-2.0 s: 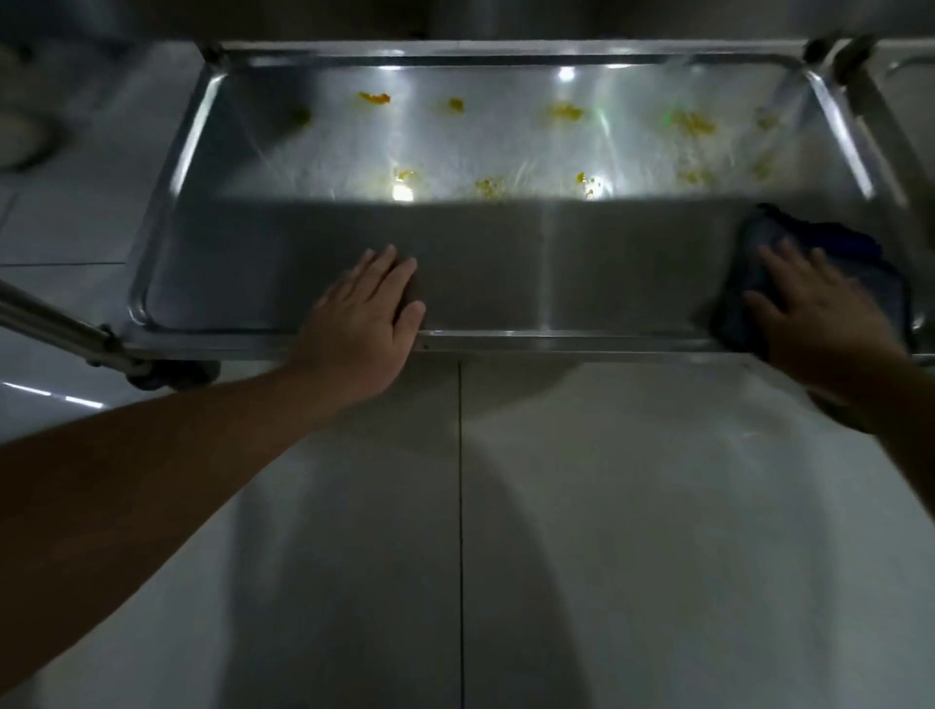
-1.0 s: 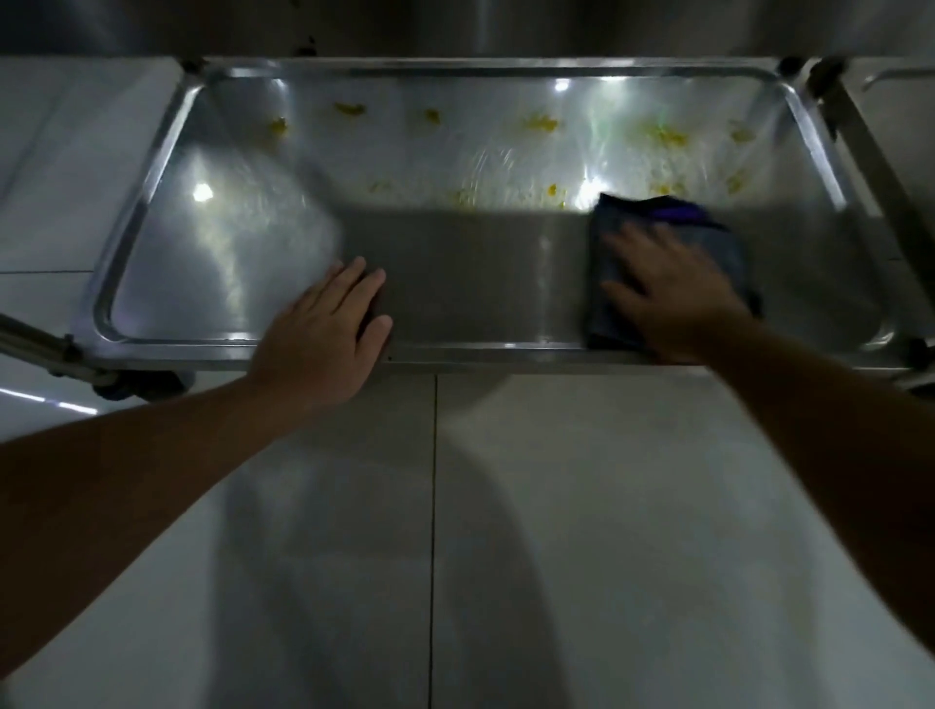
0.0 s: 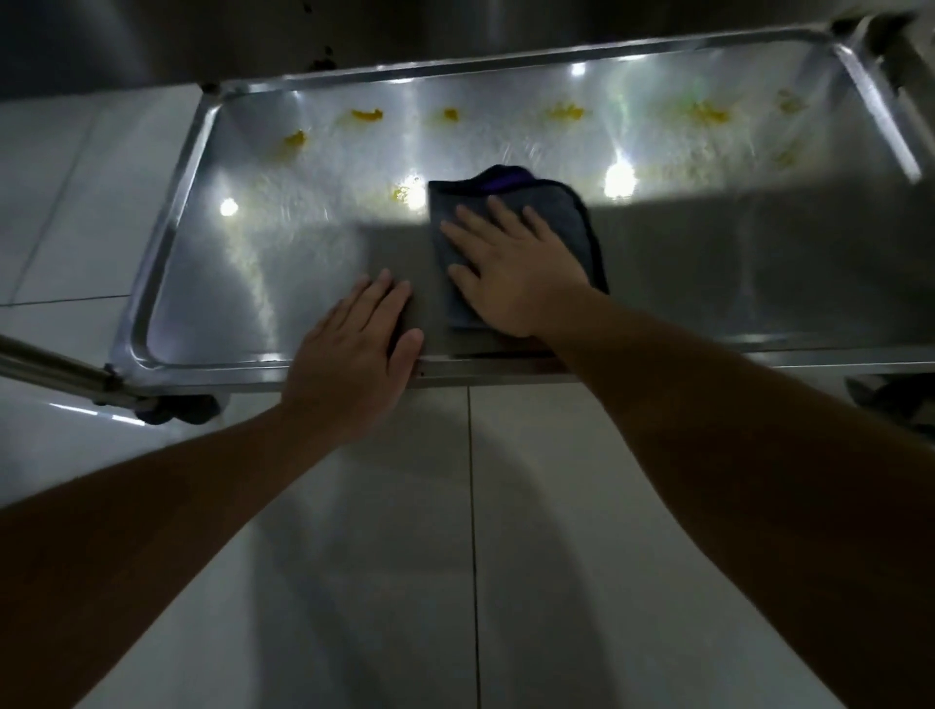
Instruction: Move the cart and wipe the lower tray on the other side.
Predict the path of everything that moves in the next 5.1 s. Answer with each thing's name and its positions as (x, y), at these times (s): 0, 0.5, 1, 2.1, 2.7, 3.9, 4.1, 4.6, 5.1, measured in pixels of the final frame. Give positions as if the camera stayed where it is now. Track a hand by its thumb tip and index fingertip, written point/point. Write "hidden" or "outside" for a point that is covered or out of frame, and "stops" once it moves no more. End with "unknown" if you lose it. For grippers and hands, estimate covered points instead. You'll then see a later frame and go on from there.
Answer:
gray and purple cleaning cloth: (514, 249) (841, 222) (449, 232) (900, 314) outside hidden hidden hidden hidden
left hand: (414, 329)/(399, 282) (414, 328)/(397, 278) (415, 332)/(391, 284) (410, 330)/(392, 290) (414, 335)/(393, 293) outside unknown
right hand: (456, 266)/(450, 223) (784, 206)/(818, 186) (399, 255)/(386, 216) (784, 321)/(839, 278) (911, 330)/(917, 319) outside unknown

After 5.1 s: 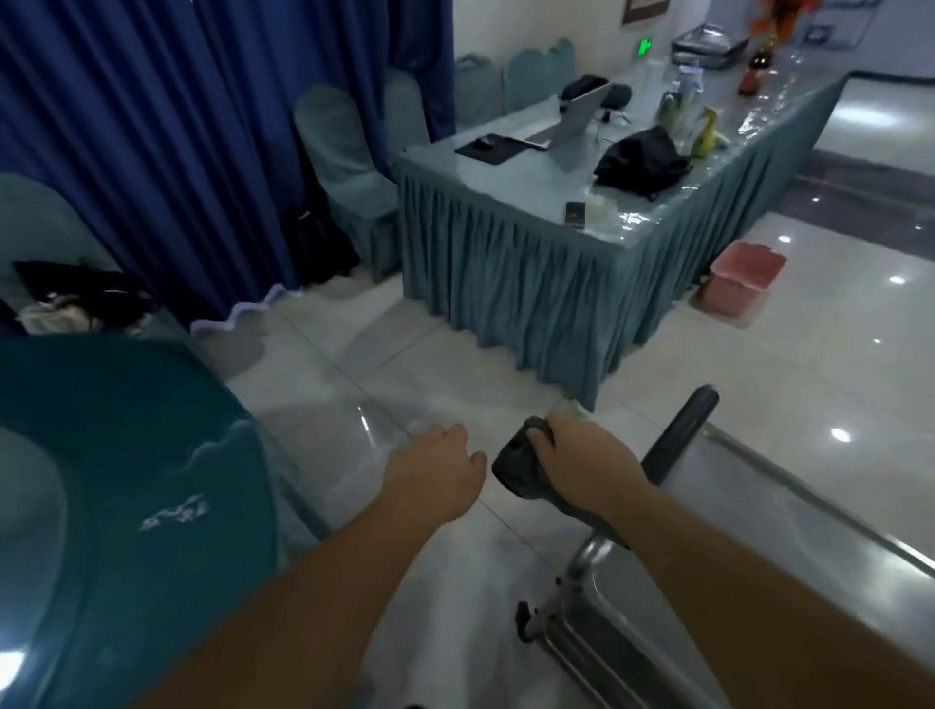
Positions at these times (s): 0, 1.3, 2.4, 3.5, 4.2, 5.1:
gray and purple cleaning cloth: (533, 465) (704, 249) outside outside outside (885, 689)
left hand: (476, 448)/(459, 442) (660, 208)/(650, 213) outside outside outside outside
right hand: (531, 426)/(548, 446) (708, 230)/(717, 241) outside outside outside outside

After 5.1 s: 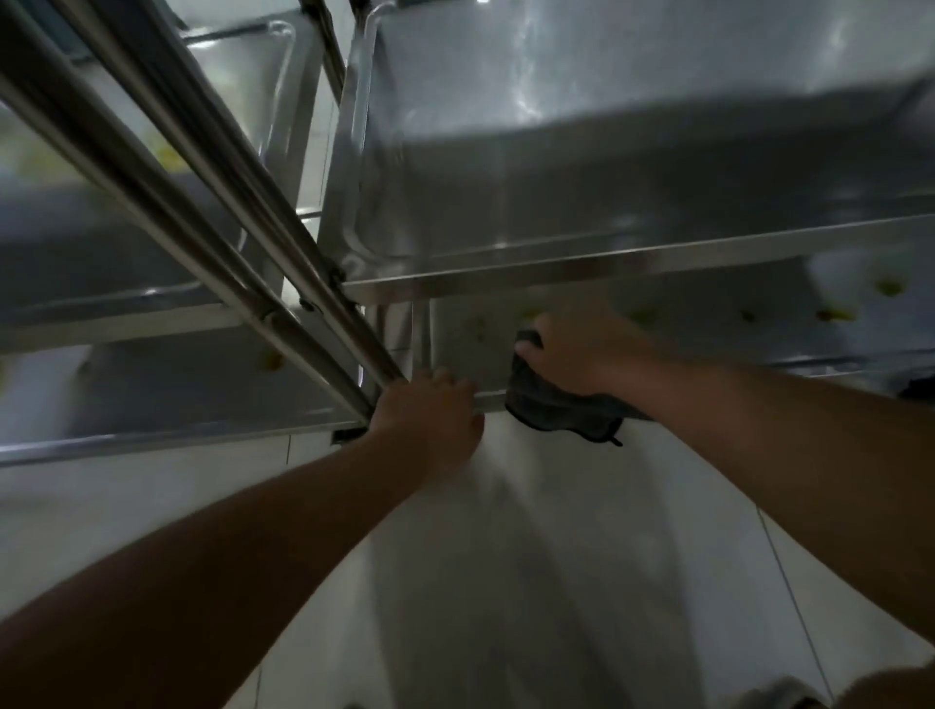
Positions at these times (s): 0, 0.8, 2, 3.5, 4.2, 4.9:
gray and purple cleaning cloth: (561, 392) (445, 317) (474, 294) (670, 344) (693, 343) (692, 342)
left hand: (480, 410)/(461, 398) (422, 403)/(413, 386) (412, 356)/(415, 371) (401, 346)/(407, 365) (456, 485)/(440, 475) (611, 368)/(599, 342)
right hand: (517, 336)/(549, 349) (445, 291)/(447, 294) (434, 304)/(442, 275) (644, 368)/(639, 339) (663, 363)/(652, 326) (657, 355)/(650, 318)

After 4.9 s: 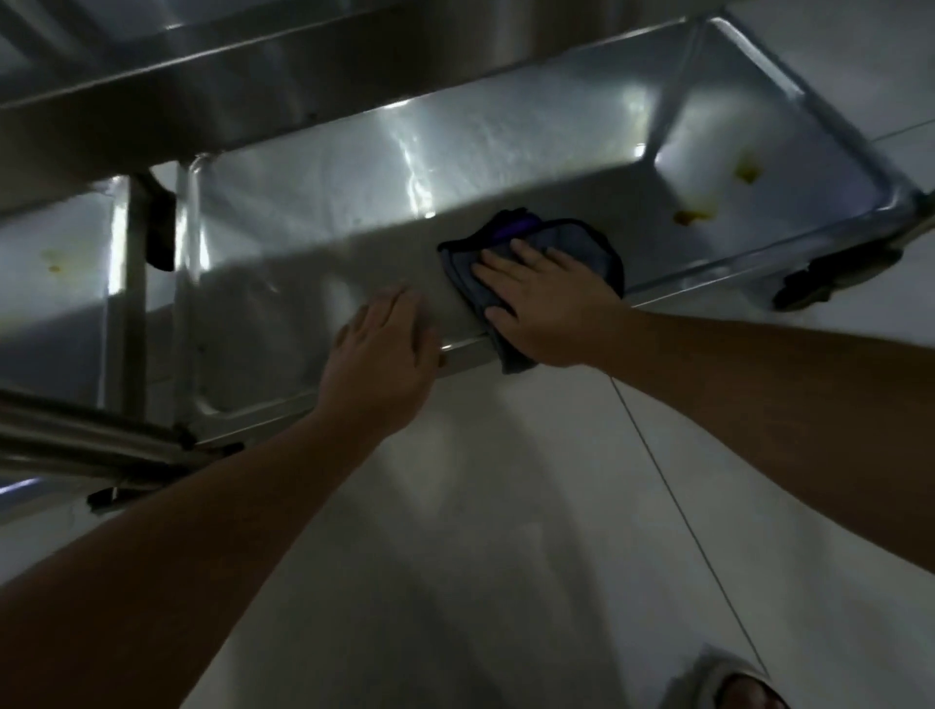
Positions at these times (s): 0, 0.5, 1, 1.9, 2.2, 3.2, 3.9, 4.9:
gray and purple cleaning cloth: (529, 278) (530, 281) (801, 197) (791, 145) (679, 205) (813, 155) (763, 210) (690, 165)
left hand: (429, 331)/(415, 301) (462, 282)/(434, 252) (466, 293)/(435, 266) (458, 307)/(434, 270) (468, 310)/(436, 273) stops
right hand: (488, 303)/(477, 258) (495, 303)/(478, 260) (739, 199)/(751, 162) (738, 138)/(756, 119) (626, 207)/(630, 173) (762, 155)/(788, 130) (707, 222)/(725, 179) (647, 171)/(666, 140)

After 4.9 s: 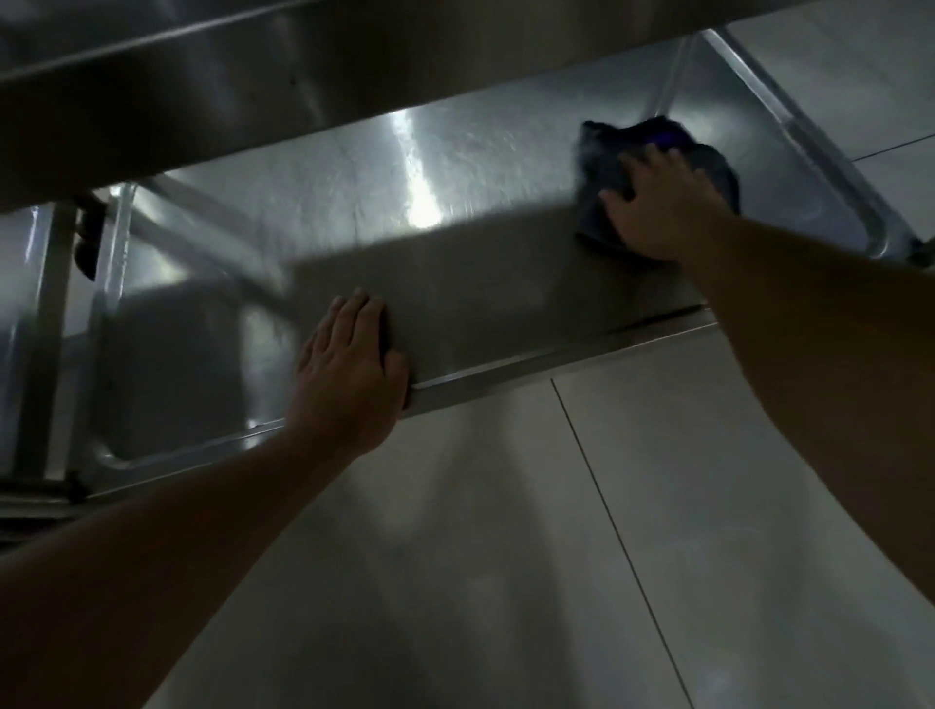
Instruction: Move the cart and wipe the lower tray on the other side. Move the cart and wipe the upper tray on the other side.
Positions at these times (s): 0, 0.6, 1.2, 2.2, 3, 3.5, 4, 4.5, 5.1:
gray and purple cleaning cloth: (654, 187) (595, 318) (415, 431) hidden hidden hidden hidden hidden hidden
left hand: (391, 349)/(374, 302) (396, 343)/(374, 302) (299, 403)/(306, 375) unknown
right hand: (606, 193)/(631, 157) (558, 330)/(587, 340) (387, 419)/(441, 407) unknown

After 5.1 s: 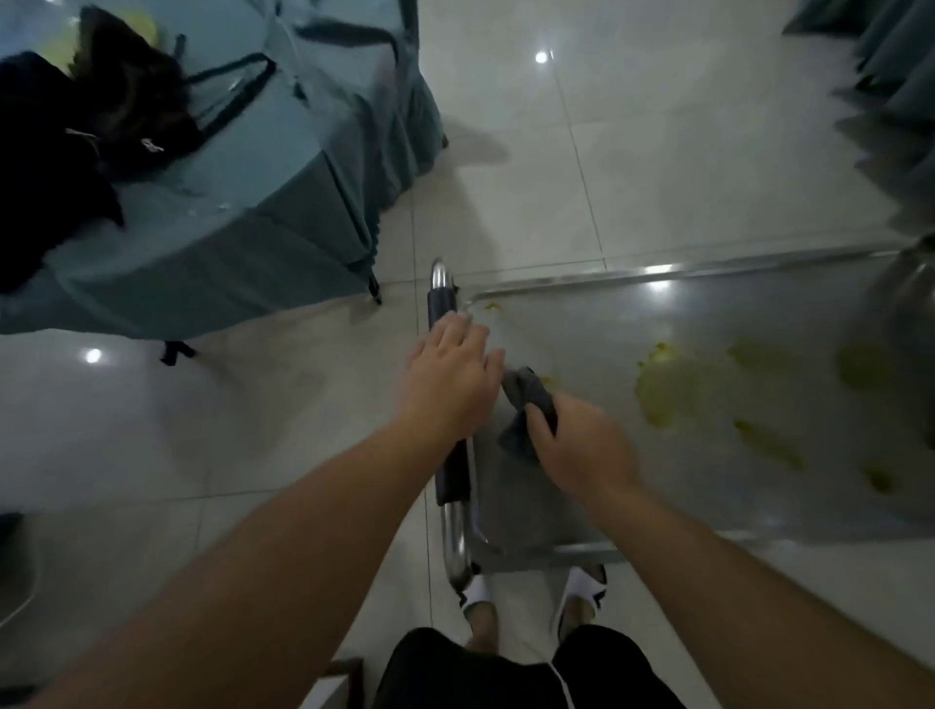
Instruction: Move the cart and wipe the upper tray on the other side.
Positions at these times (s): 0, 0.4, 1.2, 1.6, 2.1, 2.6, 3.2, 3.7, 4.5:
gray and purple cleaning cloth: (529, 414) (510, 510) (504, 306) (556, 413) (581, 380) (616, 373) (659, 360) (691, 393) (718, 301)
left hand: (494, 347)/(484, 331) (505, 368)/(488, 333) (493, 361)/(469, 325) (489, 360)/(465, 320) (495, 368)/(469, 325) (490, 362)/(466, 319) (486, 369)/(463, 327) (487, 358)/(462, 324) (490, 358)/(462, 328)
right hand: (530, 405)/(546, 424) (483, 537)/(482, 507) (470, 308)/(478, 283) (521, 425)/(531, 387) (547, 396)/(551, 362) (581, 387)/(588, 352) (619, 368)/(627, 336) (653, 404)/(660, 367) (684, 303)/(687, 276)

